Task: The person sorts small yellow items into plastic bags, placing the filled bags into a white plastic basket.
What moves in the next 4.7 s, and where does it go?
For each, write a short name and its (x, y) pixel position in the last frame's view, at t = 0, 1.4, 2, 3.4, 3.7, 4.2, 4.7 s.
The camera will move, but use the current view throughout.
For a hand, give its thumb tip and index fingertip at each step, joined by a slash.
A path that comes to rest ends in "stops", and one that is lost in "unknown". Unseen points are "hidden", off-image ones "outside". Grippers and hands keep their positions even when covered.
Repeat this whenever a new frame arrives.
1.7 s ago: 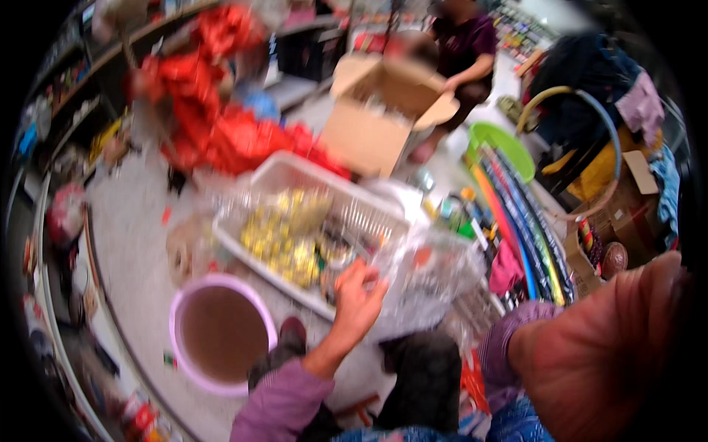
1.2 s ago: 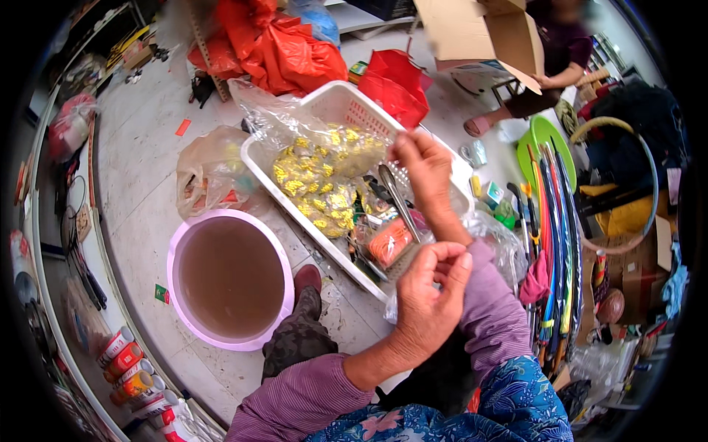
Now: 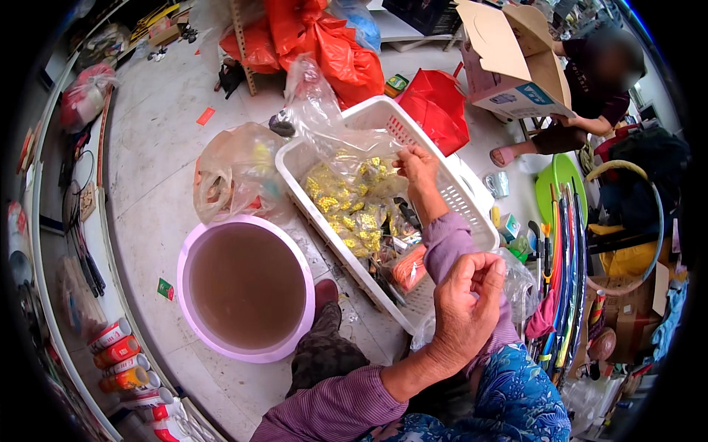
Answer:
strip of yellow bead packets: hidden (341, 206) (367, 187) (441, 245) (438, 238) (439, 253) (436, 263)
left hand: (501, 265)/(495, 264) (503, 258)/(497, 254) (496, 255)/(492, 255) (403, 199)/(429, 188) (401, 192)/(419, 181) (384, 183)/(404, 172) (415, 196)/(432, 193)
right hand: (395, 151)/(393, 149) (359, 198)/(358, 192) (387, 170)/(385, 175) (481, 277)/(474, 251) (489, 264)/(477, 234) (489, 274)/(485, 250) (475, 296)/(478, 252)

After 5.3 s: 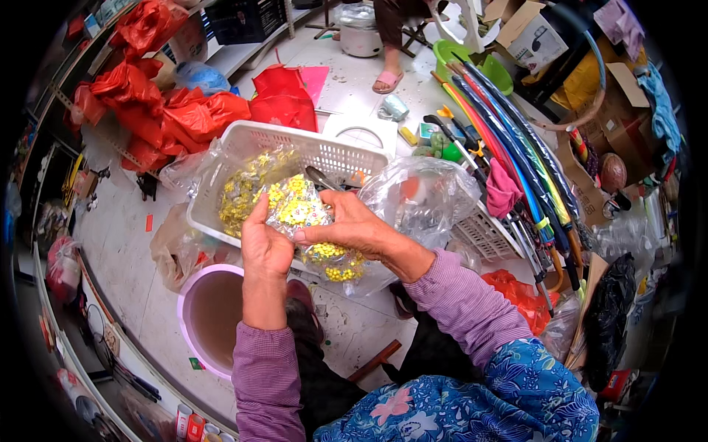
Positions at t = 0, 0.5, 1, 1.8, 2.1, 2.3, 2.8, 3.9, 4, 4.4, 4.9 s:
strip of yellow bead packets: (308, 221) (303, 219) (317, 222) (328, 210) (342, 203) (345, 205) (380, 191) (347, 187) (342, 189) (321, 197) (326, 193)
translucent beige carrier bag: (184, 250) (184, 250) (184, 250) (184, 250) (184, 250) (184, 250) (184, 250) (179, 250) (176, 248) (152, 252) (131, 243)
left hand: (263, 191)/(279, 183) (261, 188)/(284, 181) (262, 183)/(296, 174) (274, 190)/(318, 191) (291, 189)/(332, 197) (298, 193)/(336, 199) (199, 249)/(170, 248) (148, 268)/(148, 266) (134, 267)/(134, 267) (97, 246)/(98, 250) (62, 243)/(66, 248)
right hand: (301, 237)/(299, 213) (296, 234)/(289, 212) (304, 218)/(293, 201) (321, 191)/(314, 177) (338, 184)/(334, 171) (339, 182)/(336, 173) (386, 161)/(375, 156) (349, 164)/(346, 156) (340, 169)/(339, 160) (320, 177)/(319, 168) (321, 175)/(319, 166)

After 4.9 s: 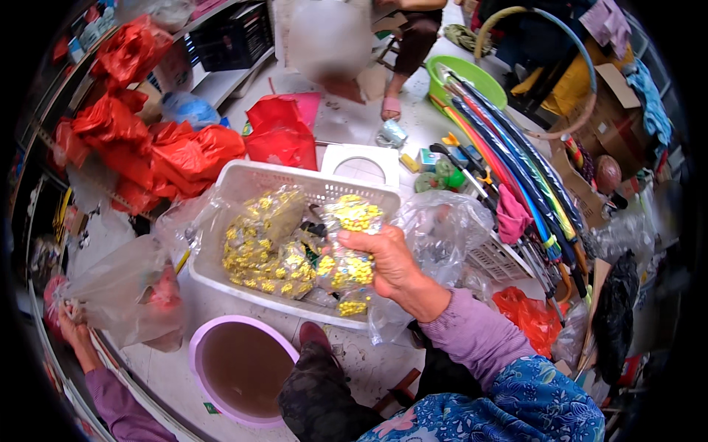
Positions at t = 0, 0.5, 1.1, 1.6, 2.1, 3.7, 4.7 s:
strip of yellow bead packets: (350, 254) (293, 295) (286, 282) (265, 268) (295, 256) (496, 261) (414, 259)
translucent beige carrier bag: (131, 295) (126, 295) (148, 286) (167, 280) (176, 288) (185, 294) (185, 294)
large clear plastic bag: (437, 243) (437, 243) (437, 243) (437, 243) (437, 243) (411, 264) (434, 256)
left hand: (58, 297)/(63, 301) (56, 285)/(59, 286) (77, 272)/(79, 272) (113, 276)/(114, 276) (135, 282)/(136, 284) (384, 294)/(362, 277) (378, 282)/(381, 278)
right hand: (345, 237)/(338, 223) (354, 231)/(344, 224) (352, 229)/(342, 220) (341, 238)/(334, 224) (339, 240)/(334, 221) (463, 224)/(455, 216) (385, 292)/(380, 285)

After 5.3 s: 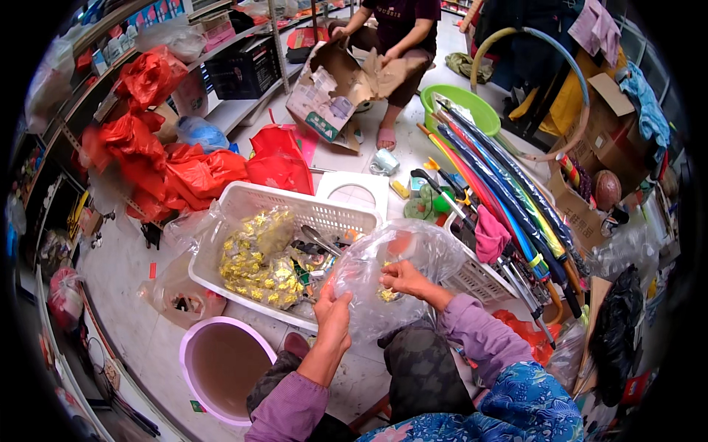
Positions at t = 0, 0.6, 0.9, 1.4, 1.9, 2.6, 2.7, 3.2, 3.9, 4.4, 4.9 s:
left hand: (349, 290)/(347, 281) (312, 277)/(318, 266) (309, 280)/(312, 271) (315, 275)/(322, 270) (325, 270)/(328, 264) (324, 273)/(325, 270) (323, 275)/(323, 270) (319, 275)/(320, 271) (322, 276)/(323, 271) (336, 284)/(313, 267) (319, 278)/(296, 263)
right hand: (379, 280)/(379, 273) (308, 261)/(309, 248) (294, 273)/(294, 258) (303, 274)/(302, 259) (314, 267)/(312, 253) (311, 266)/(309, 253) (311, 266)/(308, 253) (307, 268)/(303, 256) (310, 268)/(306, 257) (310, 250)/(310, 240) (272, 282)/(267, 267)

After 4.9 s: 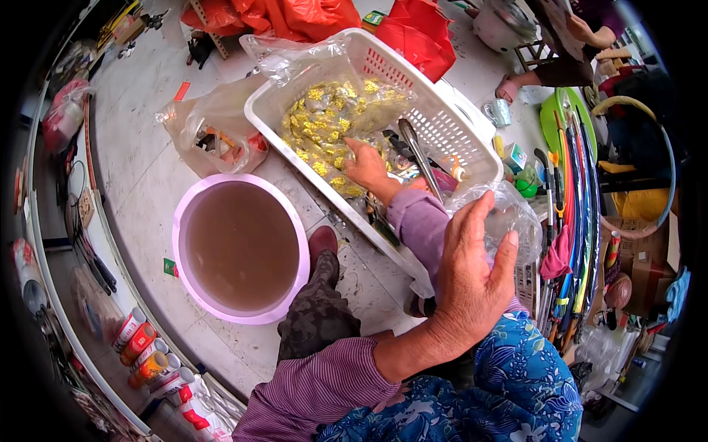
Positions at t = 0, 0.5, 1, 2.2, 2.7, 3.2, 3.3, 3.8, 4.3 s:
strip of yellow bead packets: hidden (343, 160) (360, 141) (441, 165) (480, 190) (486, 192) (488, 188) (473, 197) (477, 211)
left hand: (510, 236)/(488, 196) (501, 209)/(476, 174) (465, 166)/(448, 145) (453, 148)/(441, 129) (449, 159)/(447, 138) (469, 180)/(473, 162) (466, 177)/(471, 162) (447, 166)/(453, 156) (472, 167)/(498, 179)
right hand: (347, 162)/(348, 141) (353, 151)/(352, 148) (396, 109)/(393, 108) (465, 166)/(468, 140) (525, 203)/(527, 182) (516, 201)/(519, 197) (518, 200)/(522, 193) (497, 217)/(485, 179) (484, 205)/(483, 176)

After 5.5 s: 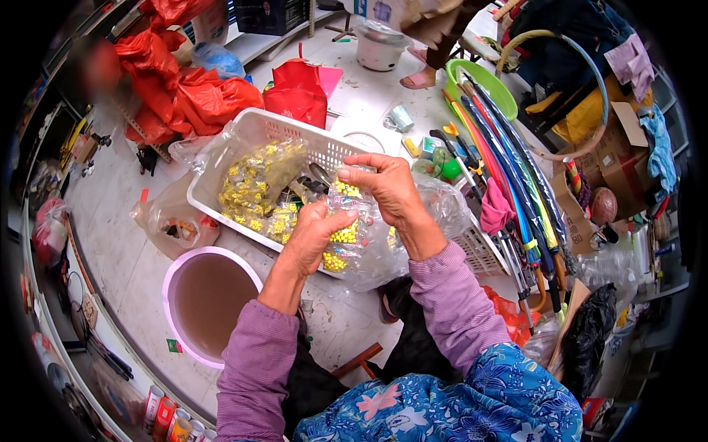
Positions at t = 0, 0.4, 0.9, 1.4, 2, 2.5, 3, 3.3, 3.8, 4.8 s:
strip of yellow bead packets: (344, 227) (343, 221) (337, 206) (308, 196) (304, 214) (327, 232) (314, 219) (321, 218) (338, 227) (350, 260)
strip of yellow bead packets: (282, 223) (282, 223) (282, 223) (274, 227) (261, 192) (258, 147) (321, 283) (344, 248) (322, 199) (342, 177)
left hand: (353, 210)/(359, 205) (345, 195)/(355, 193) (326, 184)/(344, 188) (295, 176)/(316, 195) (289, 195)/(309, 196) (283, 209)/(315, 197) (274, 188)/(300, 180) (306, 192)/(314, 183) (328, 204)/(335, 194) (352, 244)/(358, 236)
right hand: (344, 175)/(344, 161) (358, 144)/(353, 145) (285, 217)/(284, 210) (272, 224)/(274, 222) (274, 160)/(273, 161) (315, 77)/(300, 71) (436, 311)/(422, 304) (371, 226)/(370, 223) (333, 166)/(335, 168) (353, 159)/(340, 142)

